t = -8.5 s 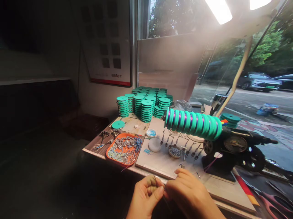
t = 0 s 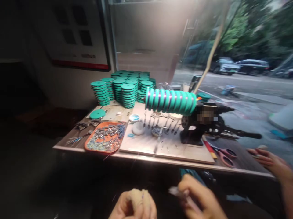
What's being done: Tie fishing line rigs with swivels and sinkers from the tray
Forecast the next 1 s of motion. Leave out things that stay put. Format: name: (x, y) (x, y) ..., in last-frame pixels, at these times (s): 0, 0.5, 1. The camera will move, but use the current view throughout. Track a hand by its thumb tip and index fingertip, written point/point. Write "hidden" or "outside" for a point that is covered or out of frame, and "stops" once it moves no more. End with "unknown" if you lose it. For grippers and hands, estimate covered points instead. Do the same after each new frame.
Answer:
pink-handled pliers: (184, 197) (247, 156) (247, 156)
red and yellow stick tool: (210, 150) (210, 143) (151, 175)
right hand: (202, 187)/(199, 185) (214, 143)/(212, 140) (165, 180)/(153, 179)

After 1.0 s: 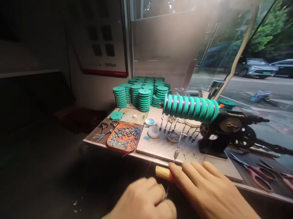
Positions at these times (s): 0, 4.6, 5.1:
pink-handled scissors: (254, 173) hidden (254, 165)
red and yellow stick tool: (168, 175) (234, 158) (234, 158)
fishing line rig with sinker: (176, 153) (174, 145) (174, 142)
small metal swivel: (166, 196) (160, 175) (165, 173)
left hand: (167, 192)/(161, 205) (165, 178)/(162, 175) (167, 173)/(164, 170)

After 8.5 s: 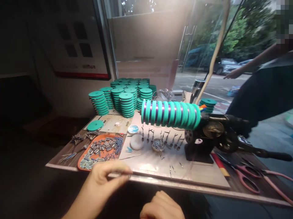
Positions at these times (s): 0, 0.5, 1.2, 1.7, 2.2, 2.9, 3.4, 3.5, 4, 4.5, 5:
thin fishing line with small fitting: hidden (152, 204) outside (140, 218) (139, 218) outside outside outside outside stops
left hand: (129, 174)/(131, 174) (141, 217)/(140, 216) (138, 218)/outside (135, 216)/outside (135, 216)/outside (135, 217)/outside (134, 216)/outside (132, 215)/outside (130, 215)/outside (128, 218)/outside (128, 218)/outside

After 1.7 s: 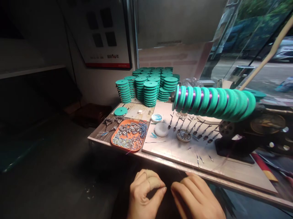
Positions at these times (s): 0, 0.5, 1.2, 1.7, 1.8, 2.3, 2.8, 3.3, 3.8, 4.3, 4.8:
right hand: (178, 189)/(172, 190) (176, 188)/(171, 188) (175, 186)/(168, 190) (174, 185)/(167, 189) (175, 185)/(168, 191) (173, 185)/(167, 192) (173, 186)/(167, 192) stops

